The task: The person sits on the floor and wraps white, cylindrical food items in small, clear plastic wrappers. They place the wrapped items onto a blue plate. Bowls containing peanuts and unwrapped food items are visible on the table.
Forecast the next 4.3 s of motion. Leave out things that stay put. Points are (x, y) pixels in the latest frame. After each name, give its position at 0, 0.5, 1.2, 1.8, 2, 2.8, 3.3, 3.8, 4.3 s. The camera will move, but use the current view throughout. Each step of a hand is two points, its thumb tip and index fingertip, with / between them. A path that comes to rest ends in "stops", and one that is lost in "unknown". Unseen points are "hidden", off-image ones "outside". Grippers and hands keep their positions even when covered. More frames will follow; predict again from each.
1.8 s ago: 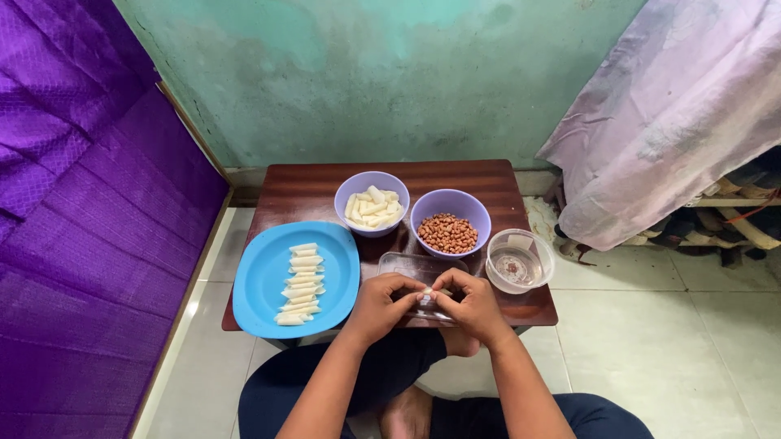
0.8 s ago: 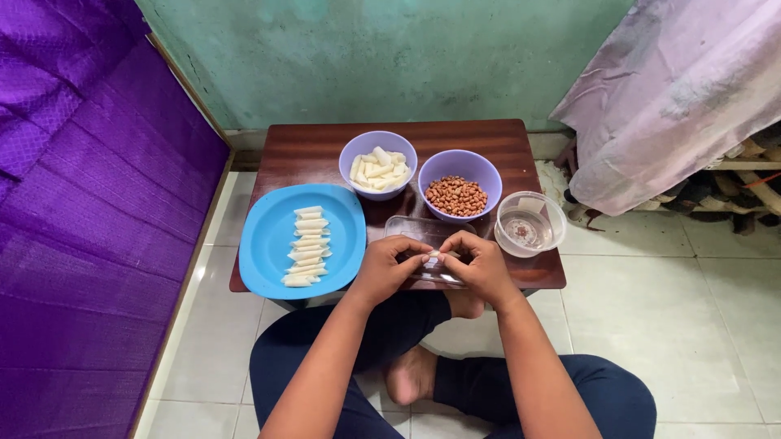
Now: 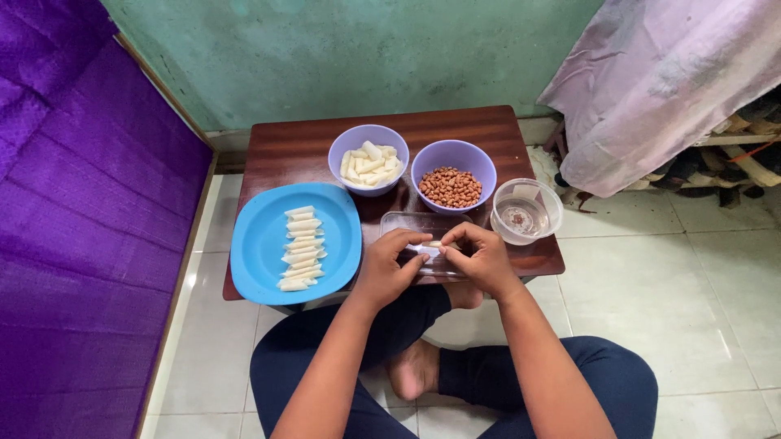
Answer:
left hand: (428, 257)/(432, 238) (425, 252)/(431, 240) (422, 253)/(426, 248) (424, 251)/(425, 240) (422, 251)/(425, 245) (426, 253)/(426, 247) (429, 255)/(431, 249) stops

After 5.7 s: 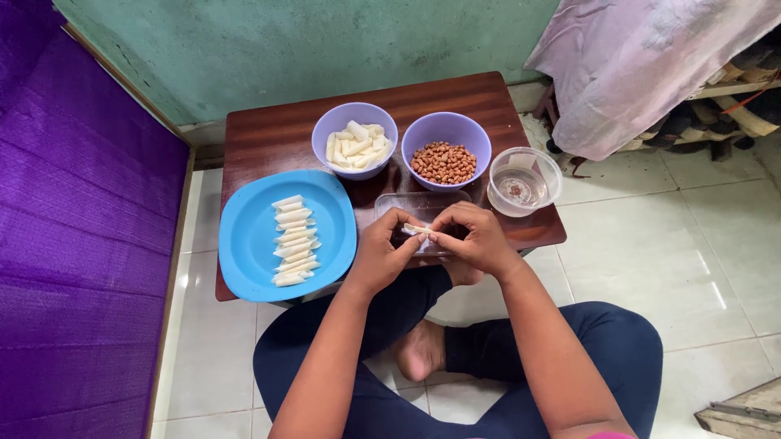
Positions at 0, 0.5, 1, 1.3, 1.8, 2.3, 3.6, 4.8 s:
white rolled wrapper piece: (417, 229) (419, 231) (419, 234) (424, 231) (420, 239) (403, 238) (313, 230) (379, 262)
left hand: (422, 238)/(418, 230) (427, 236)/(427, 229) (429, 239)/(426, 231) (429, 239)/(430, 229) (420, 247)/(426, 236) (401, 245)/(407, 235) (310, 234)/(310, 224) (370, 265)/(377, 257)
right hand: (432, 236)/(436, 233) (432, 237)/(434, 233) (433, 237)/(434, 235) (436, 235)/(436, 232) (431, 236)/(431, 235) (415, 236)/(412, 229) (324, 232)/(322, 219) (399, 268)/(400, 255)

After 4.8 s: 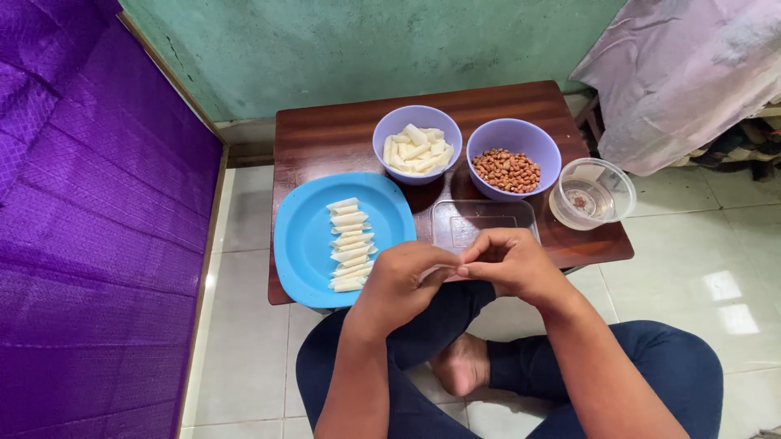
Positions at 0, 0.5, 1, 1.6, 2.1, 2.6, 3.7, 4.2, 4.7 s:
white rolled wrapper piece: (451, 267) (485, 263) hidden hidden hidden (362, 213) (338, 197) (339, 196) (336, 202)
left hand: (451, 270)/(463, 262) (489, 270)/(485, 257) (498, 256)/(499, 253) (487, 243)/(500, 237) (474, 251)/(485, 242) (313, 230)/(320, 212) (317, 229)/(317, 192) (320, 231)/(319, 199) (321, 236)/(323, 200)
right hand: (464, 274)/(466, 261) (484, 276)/(488, 256) (492, 252)/(487, 245) (489, 239)/(487, 237) (480, 236)/(475, 231) (375, 220)/(369, 213) (344, 187)/(337, 193) (346, 184)/(337, 191) (344, 196)/(325, 196)

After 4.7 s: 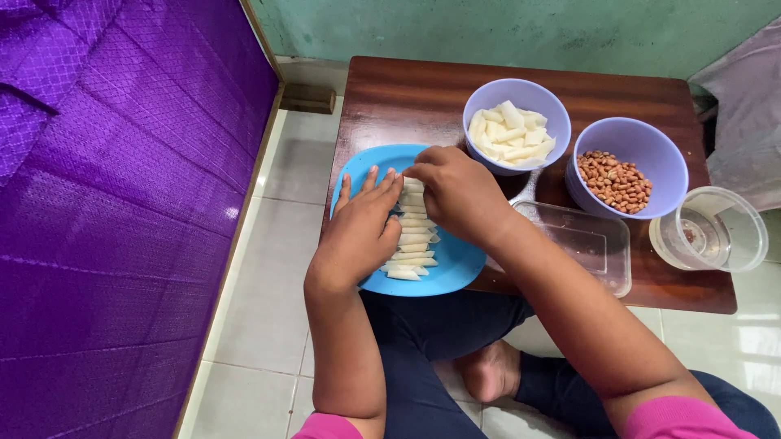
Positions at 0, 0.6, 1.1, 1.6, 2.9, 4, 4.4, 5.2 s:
left hand: (393, 219)/(401, 178) (396, 225)/(403, 184) (397, 226)/(404, 184) (395, 226)/(402, 184) (559, 275)/(566, 255) (528, 211)/(541, 192) (490, 138)/(486, 127) (493, 138)/(492, 136)
right hand: (430, 180)/(407, 175) (428, 213)/(412, 187) (425, 219)/(413, 184) (426, 226)/(416, 184) (583, 272)/(592, 262) (580, 175)/(581, 172) (514, 132)/(510, 126) (517, 141)/(522, 129)

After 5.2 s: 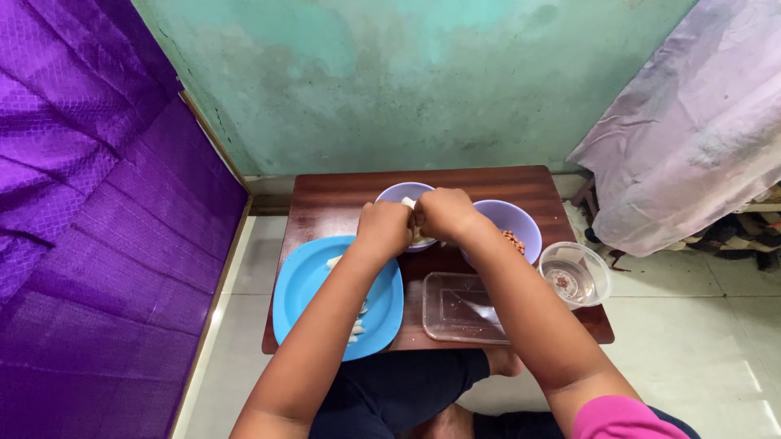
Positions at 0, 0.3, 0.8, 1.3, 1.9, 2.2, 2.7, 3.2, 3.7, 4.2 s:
thin translucent white wrapper: hidden (417, 217) (420, 237) (456, 285) (475, 311) (477, 309) (475, 315) stops
left hand: (401, 231)/(403, 229) (406, 222)/(410, 220) (416, 240)/(419, 230) (440, 289)/(446, 276) (459, 310)/(473, 308) (460, 309)/(475, 305) (466, 319)/(469, 306) stops
right hand: (425, 231)/(429, 221) (429, 222)/(426, 213) (428, 243)/(427, 228) (467, 294)/(467, 261) (482, 316)/(482, 304) (481, 320)/(482, 317) (480, 326)/(481, 325) stops

